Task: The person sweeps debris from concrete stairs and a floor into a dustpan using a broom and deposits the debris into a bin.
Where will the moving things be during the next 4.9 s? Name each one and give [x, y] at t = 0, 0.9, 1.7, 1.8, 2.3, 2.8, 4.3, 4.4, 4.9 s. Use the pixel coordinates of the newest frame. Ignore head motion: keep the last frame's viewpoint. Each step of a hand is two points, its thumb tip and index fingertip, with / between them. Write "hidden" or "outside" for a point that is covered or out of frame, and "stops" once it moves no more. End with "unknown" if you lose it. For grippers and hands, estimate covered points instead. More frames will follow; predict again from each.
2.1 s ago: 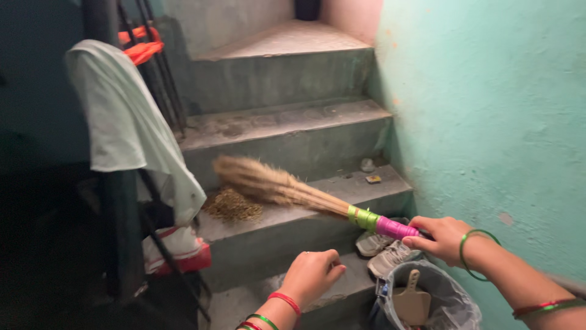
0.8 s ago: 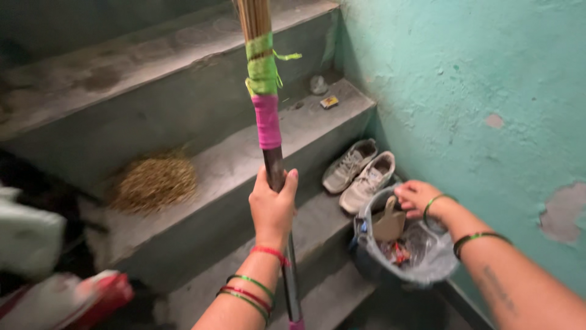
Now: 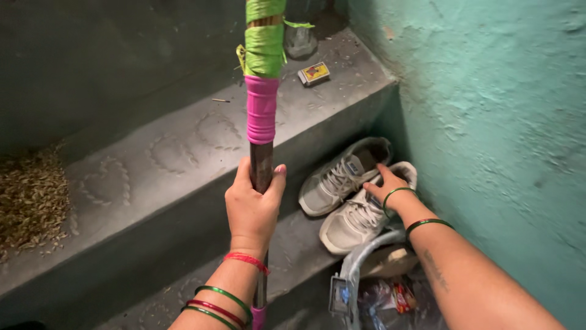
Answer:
grass broom with pink and green collar: [262, 103] [150, 29] hidden hidden hidden hidden hidden hidden hidden
pair of white and blue sneakers: [353, 195] [342, 176] outside outside outside outside outside stops
left hand: [283, 167]/[266, 172] [201, 148]/[180, 156] unknown
right hand: [365, 185]/[380, 163] [352, 157]/[362, 150] outside outside outside outside [14, 59]/[38, 62] [15, 40]/[41, 49] outside

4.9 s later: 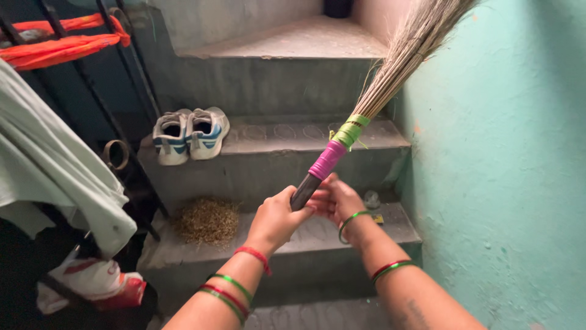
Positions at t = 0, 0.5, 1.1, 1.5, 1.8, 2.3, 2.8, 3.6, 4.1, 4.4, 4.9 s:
grass broom with pink and green collar: [329, 157] [371, 161] outside outside outside outside outside outside outside [332, 308] [323, 280]
left hand: [313, 205]/[299, 202] [366, 234]/[351, 213] outside outside outside outside outside outside outside outside outside
right hand: [333, 176]/[319, 183] [351, 180]/[355, 178] outside outside outside outside outside outside outside outside/[344, 328] [308, 307]/[326, 289]

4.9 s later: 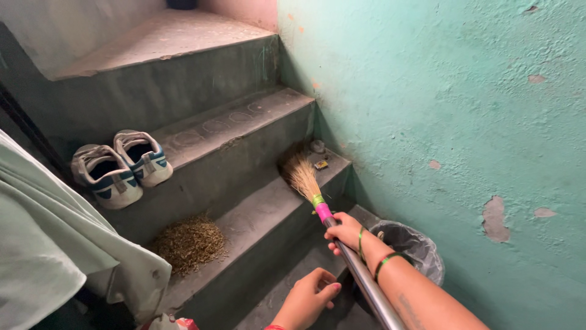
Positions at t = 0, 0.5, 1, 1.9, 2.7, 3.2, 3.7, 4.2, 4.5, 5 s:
grass broom with pink and green collar: [323, 212] [335, 203] [323, 199] [316, 218] [305, 214] [307, 225] [286, 227] [304, 217] [304, 194] [305, 201]
small clear plastic cup: [318, 146] [327, 148] [337, 150] [349, 167] [363, 214] stops
left hand: [337, 286]/[333, 285] [343, 284]/[339, 282] [295, 231]/[292, 234] [321, 238]/[305, 238] [317, 244]/[305, 250] [302, 244]/[289, 248] [297, 263]/[280, 267] [317, 264]/[301, 254] [319, 260]/[307, 249] [318, 241]/[309, 241]
right hand: [326, 234]/[327, 218] [342, 226]/[341, 211] [319, 213]/[319, 213] [310, 225]/[303, 222] [303, 227]/[302, 233] [293, 229]/[287, 236] [282, 239]/[277, 246] [279, 229]/[277, 233] [301, 205]/[301, 209] [310, 213]/[304, 217]

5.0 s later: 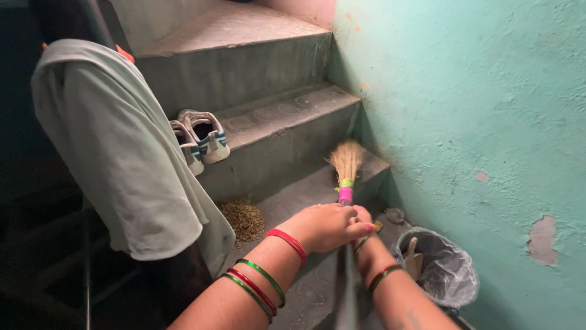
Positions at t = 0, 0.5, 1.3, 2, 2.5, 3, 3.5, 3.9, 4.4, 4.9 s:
grass broom with pink and green collar: [345, 194] [360, 209] [363, 223] [402, 220] [451, 246] [475, 308] outside [481, 315] outside outside
left hand: [373, 229]/[359, 230] [375, 233]/[353, 232] [333, 249]/[327, 240] [336, 221]/[328, 207] outside/[460, 329] outside outside outside outside outside
right hand: [349, 206]/[343, 210] [352, 215]/[346, 217] [350, 239]/[357, 235] [400, 247]/[406, 231] [482, 282]/[471, 254] outside/[502, 306] outside outside/[504, 320] outside outside

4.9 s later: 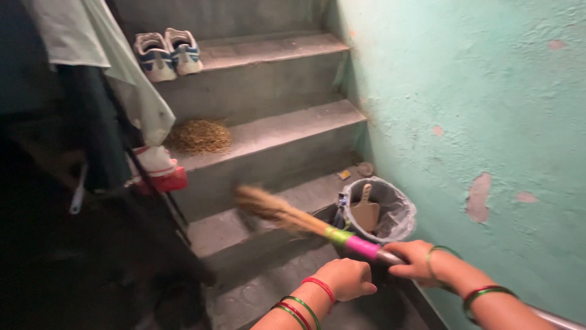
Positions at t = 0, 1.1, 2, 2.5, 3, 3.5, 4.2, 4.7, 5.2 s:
grass broom with pink and green collar: [361, 247] [319, 245] [357, 255] [383, 259] [393, 273] [410, 325] [392, 320] outside [379, 324]
left hand: [372, 291]/[365, 285] [354, 282]/[352, 272] [358, 302]/[352, 291] [350, 304]/[343, 292] [383, 326]/[373, 309] outside outside outside outside
right hand: [392, 271]/[382, 250] [350, 268]/[341, 251] [381, 282]/[377, 262] [401, 287]/[403, 273] [418, 301]/[416, 284] outside/[429, 323] outside/[416, 328] outside outside/[402, 326]

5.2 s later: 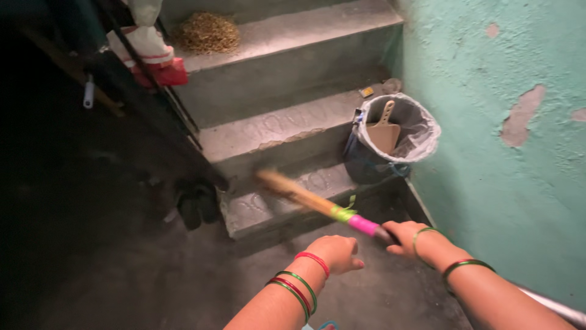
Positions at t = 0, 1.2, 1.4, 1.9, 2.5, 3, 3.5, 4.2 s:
grass broom with pink and green collar: [362, 225] [325, 196] [338, 194] [336, 198] [351, 205] [334, 220] [388, 212] [419, 242]
left hand: [361, 266]/[353, 251] [328, 250]/[318, 237] [333, 245]/[324, 232] [320, 248]/[312, 234] [332, 249]/[326, 236] [352, 257]/[344, 245] [354, 265]/[345, 250] [381, 300]/[371, 281]
right hand: [390, 250]/[383, 229] [351, 211]/[344, 202] [367, 214]/[362, 198] [359, 218]/[356, 207] [370, 226]/[371, 216] [359, 241]/[359, 228] [404, 239]/[410, 224] [440, 272]/[445, 259]

